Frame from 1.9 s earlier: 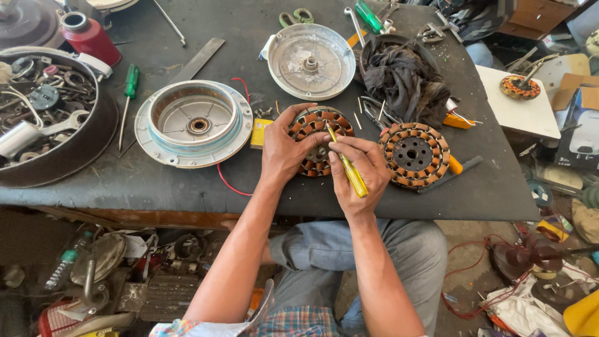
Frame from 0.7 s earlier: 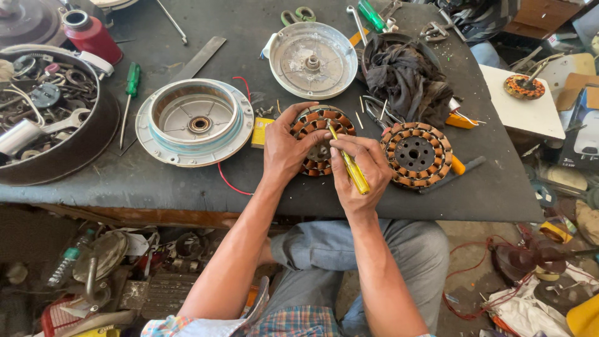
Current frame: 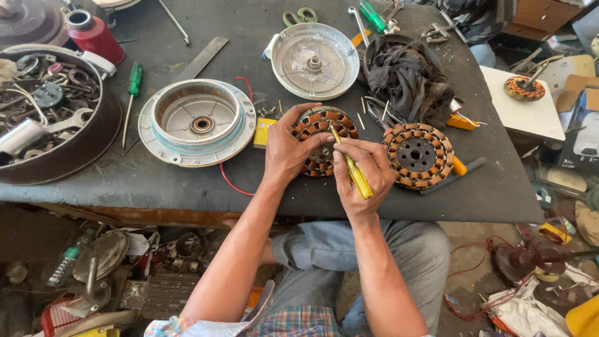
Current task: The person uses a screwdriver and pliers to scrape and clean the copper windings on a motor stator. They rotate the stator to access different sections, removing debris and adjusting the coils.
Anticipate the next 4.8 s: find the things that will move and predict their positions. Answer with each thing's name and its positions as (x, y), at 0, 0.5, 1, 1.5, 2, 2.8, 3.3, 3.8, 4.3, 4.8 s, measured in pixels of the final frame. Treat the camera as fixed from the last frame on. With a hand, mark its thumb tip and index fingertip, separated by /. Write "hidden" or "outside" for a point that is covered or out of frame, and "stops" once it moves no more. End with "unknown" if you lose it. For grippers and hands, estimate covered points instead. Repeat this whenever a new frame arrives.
copper-wound motor stator with shaft: (324, 141) (323, 141) (323, 141) (323, 141) (322, 141) (323, 142) (325, 143) (358, 190) (391, 245) (340, 207)
yellow-handled screwdriver: (351, 163) (350, 164) (349, 165) (349, 164) (350, 164) (350, 163) (374, 163) (399, 208) (429, 272) (381, 225)
left hand: (334, 136)/(319, 106) (333, 136)/(318, 106) (332, 137)/(318, 106) (332, 137)/(317, 106) (331, 136)/(316, 105) (332, 136)/(318, 106) (334, 140)/(320, 106) (363, 194)/(346, 158) (393, 256)/(381, 223) (334, 213)/(325, 179)
right hand: (337, 150)/(339, 144) (335, 150)/(337, 145) (335, 151)/(338, 145) (334, 151)/(337, 145) (335, 151)/(337, 144) (335, 150)/(337, 144) (361, 147)/(365, 138) (386, 187)/(387, 175) (410, 254)/(422, 240) (356, 225)/(372, 211)

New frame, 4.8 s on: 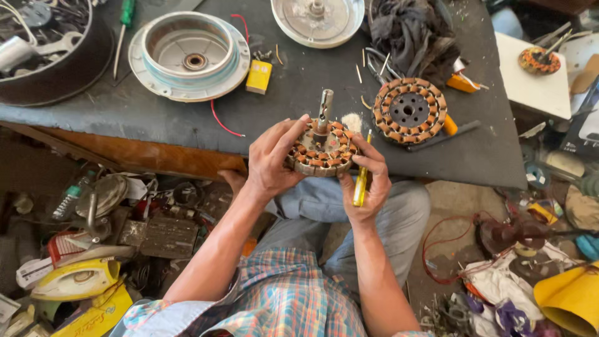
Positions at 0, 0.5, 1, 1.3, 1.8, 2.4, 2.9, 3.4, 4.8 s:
copper-wound motor stator with shaft: (321, 150) (323, 145) (316, 135) (326, 107) (320, 132) (282, 91) (273, 91) stops
yellow-handled screwdriver: (362, 172) (363, 172) (360, 153) (362, 126) (354, 149) (379, 166) (363, 152) (323, 132) (291, 99)
left hand: (315, 158)/(305, 116) (311, 153)/(315, 119) (322, 147)/(301, 92) (330, 114)/(307, 50) (326, 120)/(304, 73) (278, 90)/(251, 45) (275, 80)/(240, 40) (272, 81)/(251, 47) (274, 78)/(255, 47)
right hand: (336, 171)/(355, 158) (336, 171)/(356, 162) (336, 143)/(350, 126) (345, 110)/(356, 88) (341, 133)/(354, 107) (406, 144)/(380, 142) (365, 154)/(363, 144) (324, 139)/(329, 124) (285, 98)/(281, 76)

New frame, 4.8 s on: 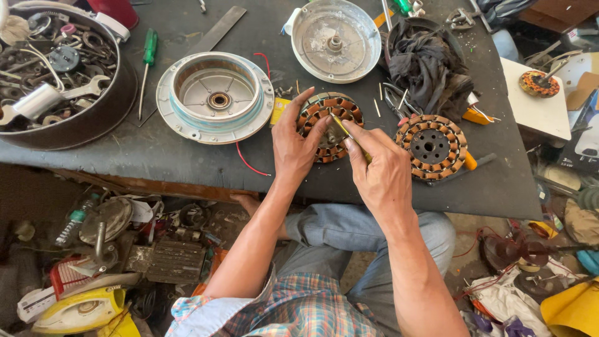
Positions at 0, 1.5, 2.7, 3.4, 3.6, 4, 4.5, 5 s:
yellow-handled screwdriver: (355, 141) (346, 133) (347, 129) stops

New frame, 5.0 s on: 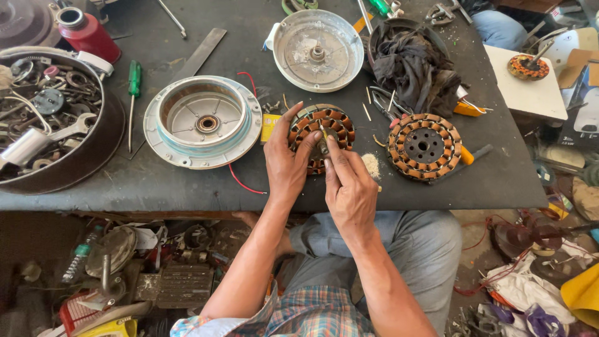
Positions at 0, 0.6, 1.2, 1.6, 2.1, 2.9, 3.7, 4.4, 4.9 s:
yellow-handled screwdriver: (328, 139) (327, 138) (328, 138) (327, 137) (327, 137) (330, 134) (331, 138) (332, 138) (356, 143)
right hand: (328, 161)/(329, 137) (329, 160)/(328, 135) (329, 159)/(329, 134) (329, 158)/(328, 133) (329, 158)/(329, 132) (335, 158)/(331, 131) (333, 159)/(333, 132) (336, 157)/(332, 132) (345, 148)/(338, 126)

